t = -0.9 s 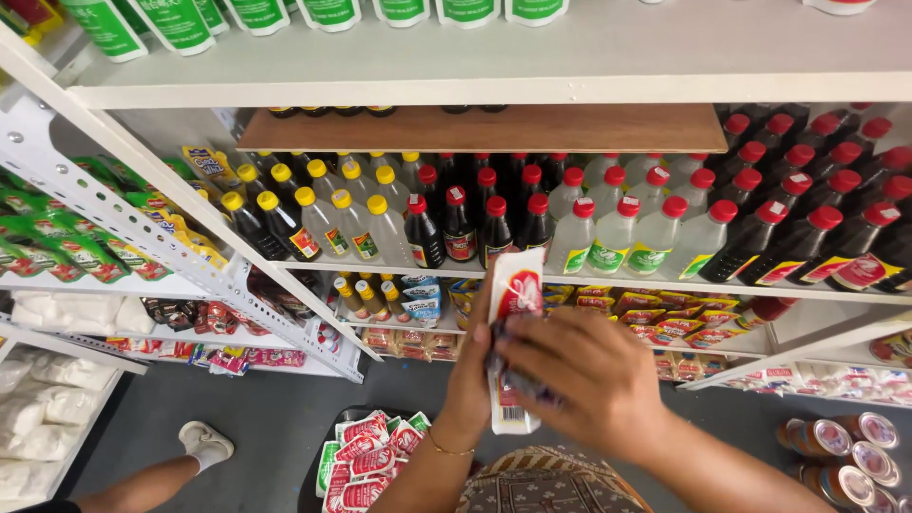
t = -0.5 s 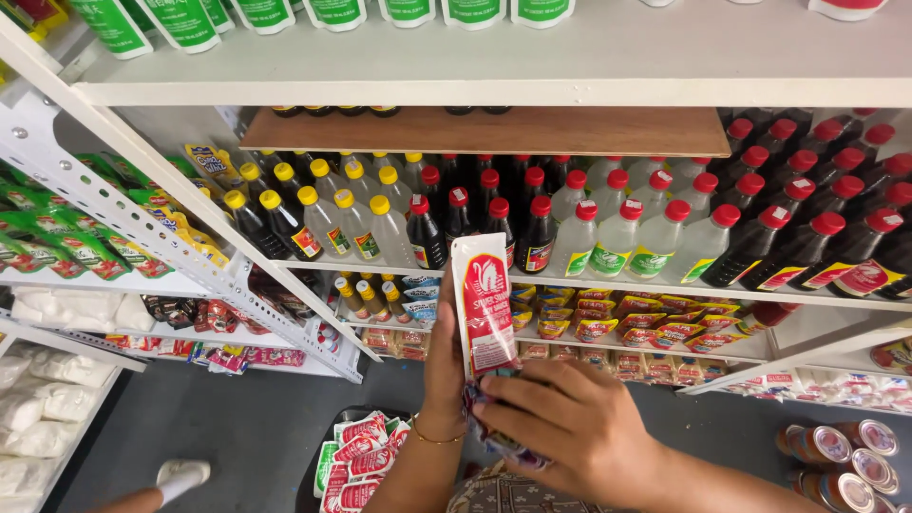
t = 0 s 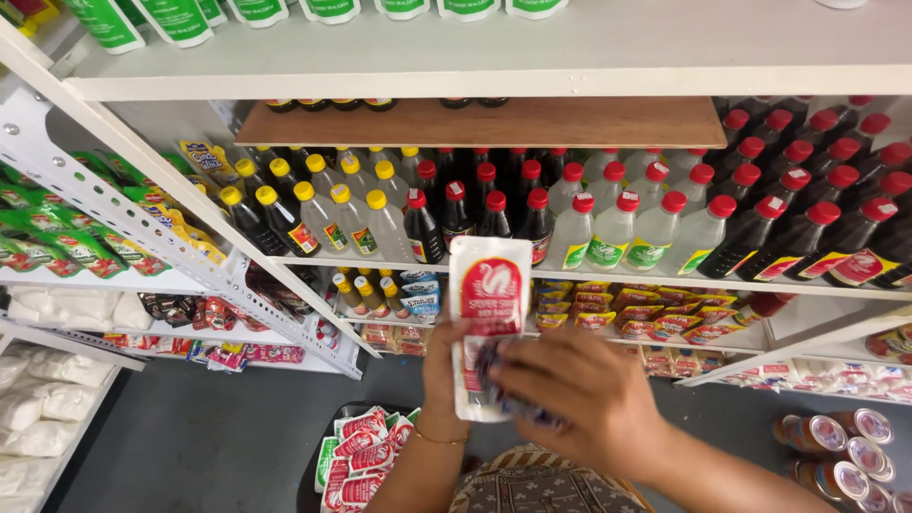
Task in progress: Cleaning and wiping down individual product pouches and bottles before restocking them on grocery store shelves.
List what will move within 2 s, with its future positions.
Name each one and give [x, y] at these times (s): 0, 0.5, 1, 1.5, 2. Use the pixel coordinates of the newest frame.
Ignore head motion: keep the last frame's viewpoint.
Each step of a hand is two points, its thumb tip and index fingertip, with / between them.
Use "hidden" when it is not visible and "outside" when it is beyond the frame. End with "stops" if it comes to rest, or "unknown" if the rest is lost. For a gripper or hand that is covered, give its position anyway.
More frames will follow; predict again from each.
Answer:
red and white soy sauce pouch: [489, 328] [498, 340] [508, 351] [477, 312] [468, 313]
dark patterned wiping cloth: [513, 385] [535, 352] [578, 292] [516, 410] [523, 416]
left hand: [466, 331]/[481, 286] [470, 339]/[497, 315] [477, 345]/[504, 328] [448, 314]/[474, 289] [451, 319]/[456, 237]
right hand: [520, 410]/[498, 371] [530, 373]/[519, 332] [571, 307]/[565, 263] [515, 427]/[498, 383] [518, 430]/[504, 387]

